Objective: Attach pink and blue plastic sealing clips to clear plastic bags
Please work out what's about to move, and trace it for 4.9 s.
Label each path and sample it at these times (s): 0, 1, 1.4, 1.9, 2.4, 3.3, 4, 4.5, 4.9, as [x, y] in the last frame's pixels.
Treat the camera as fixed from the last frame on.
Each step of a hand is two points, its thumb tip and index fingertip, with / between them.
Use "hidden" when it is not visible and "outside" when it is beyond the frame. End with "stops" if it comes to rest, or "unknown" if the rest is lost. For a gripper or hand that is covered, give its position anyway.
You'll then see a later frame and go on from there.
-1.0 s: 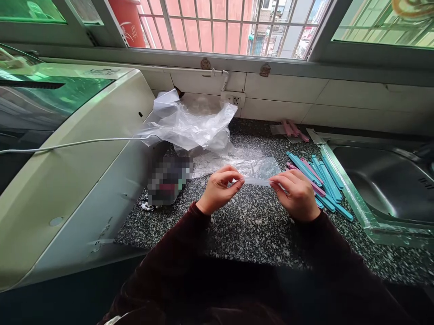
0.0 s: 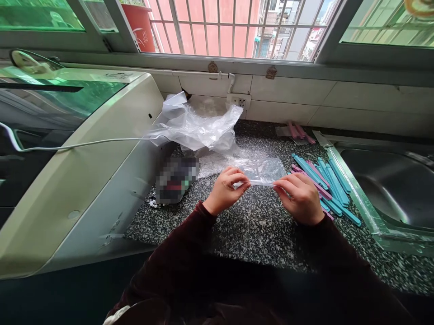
clear plastic bag: [256, 172] [256, 172] [255, 172] [253, 175] [253, 176] [253, 175] [255, 174] [261, 167] [264, 163]
left hand: [251, 184]/[249, 185] [251, 183]/[250, 187] [254, 187]/[254, 187] [248, 183]/[248, 186] [250, 185]/[250, 187] [254, 185]/[253, 190] [241, 176]/[239, 178] [219, 161]/[213, 165] [233, 167]/[230, 171]
right hand: [275, 185]/[273, 186] [270, 187]/[270, 188] [268, 188]/[269, 190] [276, 186]/[276, 189] [276, 186]/[276, 186] [272, 190]/[273, 189] [276, 188]/[276, 186] [291, 184]/[291, 181] [293, 176]/[291, 177]

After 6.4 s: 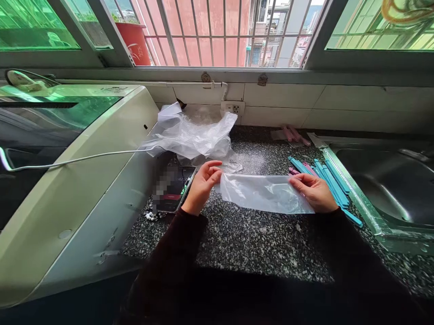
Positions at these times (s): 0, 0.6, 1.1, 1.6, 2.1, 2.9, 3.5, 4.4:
clear plastic bag: [264, 193] [257, 192] [260, 208] [250, 221] [243, 230] [253, 229] [244, 193] [244, 244]
left hand: [218, 171]/[221, 165] [224, 173]/[220, 177] [225, 176]/[222, 179] [228, 180]/[225, 185] [233, 187]/[231, 193] [237, 191]/[235, 193] [219, 172]/[215, 176] [245, 190]/[237, 196]
right hand: [289, 179]/[290, 183] [292, 179]/[293, 182] [300, 191]/[282, 191] [274, 216]/[286, 219] [256, 221]/[266, 223] [254, 210]/[263, 217] [268, 213]/[279, 226] [258, 198]/[264, 203]

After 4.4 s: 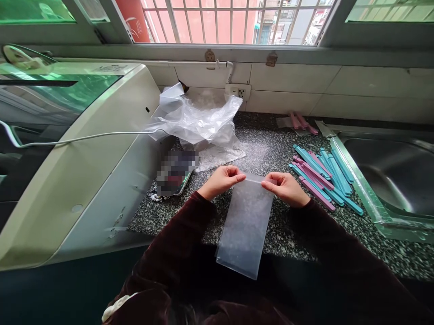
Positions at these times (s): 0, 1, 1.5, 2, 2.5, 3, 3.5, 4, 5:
clear plastic bag: [245, 226] [245, 208] [241, 203] [240, 201] [238, 203] [239, 205] [241, 211] [237, 201] [243, 210]
blue sealing clip: [342, 166] [342, 166] [342, 166] [346, 170] [337, 149] [257, 171] [251, 176] [240, 166] [251, 174]
left hand: [248, 175]/[240, 181] [253, 182]/[250, 185] [248, 172]/[242, 179] [247, 171]/[241, 178] [246, 171]/[242, 176] [247, 173]/[245, 176] [252, 178]/[253, 180] [234, 161]/[235, 166] [250, 177]/[250, 178]
right hand: [260, 183]/[267, 189] [269, 171]/[273, 177] [337, 157]/[334, 159] [345, 172]/[349, 175] [336, 160]/[340, 164] [269, 180]/[272, 182] [265, 184]/[269, 186] [284, 173]/[284, 174] [268, 184]/[268, 184]

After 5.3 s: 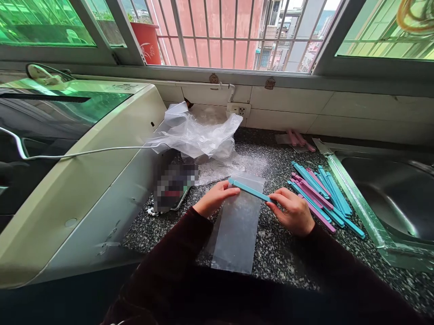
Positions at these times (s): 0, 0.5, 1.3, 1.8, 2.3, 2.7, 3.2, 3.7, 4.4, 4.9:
blue sealing clip: [250, 190] [251, 193] [251, 192] [250, 192] [251, 191] [253, 189] [258, 188] [268, 189] [285, 192] [287, 192]
left hand: [240, 188]/[239, 192] [237, 178]/[242, 196] [237, 178]/[242, 194] [236, 177]/[242, 194] [233, 175]/[235, 195] [230, 173]/[236, 191] [230, 172]/[233, 189] [227, 171]/[236, 185] [224, 170]/[236, 178] [221, 169]/[232, 178]
right hand: [268, 201]/[267, 199] [271, 200]/[265, 197] [272, 199]/[266, 197] [272, 199]/[265, 196] [273, 199]/[267, 194] [275, 197]/[271, 191] [279, 196]/[275, 190] [282, 195]/[279, 191] [287, 194]/[285, 189] [288, 196]/[286, 189]

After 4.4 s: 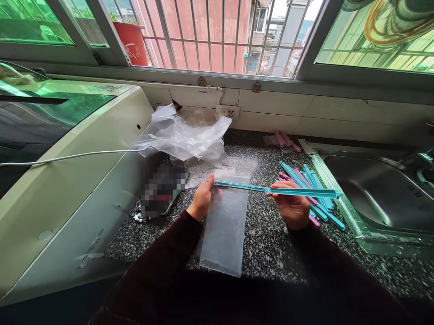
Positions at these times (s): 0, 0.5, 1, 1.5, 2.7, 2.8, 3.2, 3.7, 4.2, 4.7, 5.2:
blue sealing clip: [271, 190] [273, 191] [272, 190] [271, 191] [278, 191] [283, 186] [273, 190] [268, 197] [264, 194] stops
left hand: [213, 172]/[226, 180] [211, 171]/[222, 179] [211, 170]/[222, 175] [212, 171]/[222, 181] [230, 191]/[231, 191] [230, 191]/[231, 192] [230, 190]/[233, 193] [231, 186]/[231, 196] [230, 186]/[229, 187] [229, 185]/[227, 191] [230, 186]/[227, 191]
right hand: [273, 193]/[271, 187] [274, 194]/[272, 188] [276, 194]/[273, 187] [273, 194]/[271, 187] [271, 192]/[272, 189] [275, 188]/[277, 185] [267, 191]/[268, 188] [261, 199]/[261, 195] [263, 198]/[262, 191] [267, 197]/[266, 192] [268, 196]/[265, 190]

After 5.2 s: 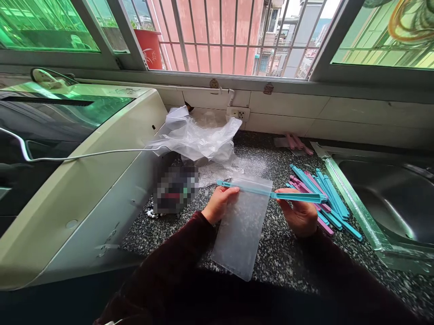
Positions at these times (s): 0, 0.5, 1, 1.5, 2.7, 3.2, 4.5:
blue sealing clip: [273, 194] [260, 192] [249, 191] [247, 191] [245, 189] [245, 189] [247, 194]
right hand: [278, 199]/[275, 194] [277, 199]/[273, 192] [276, 199]/[272, 191] [273, 200]/[270, 193] [270, 201]/[261, 193] [270, 202]/[261, 193] [267, 202]/[271, 206]

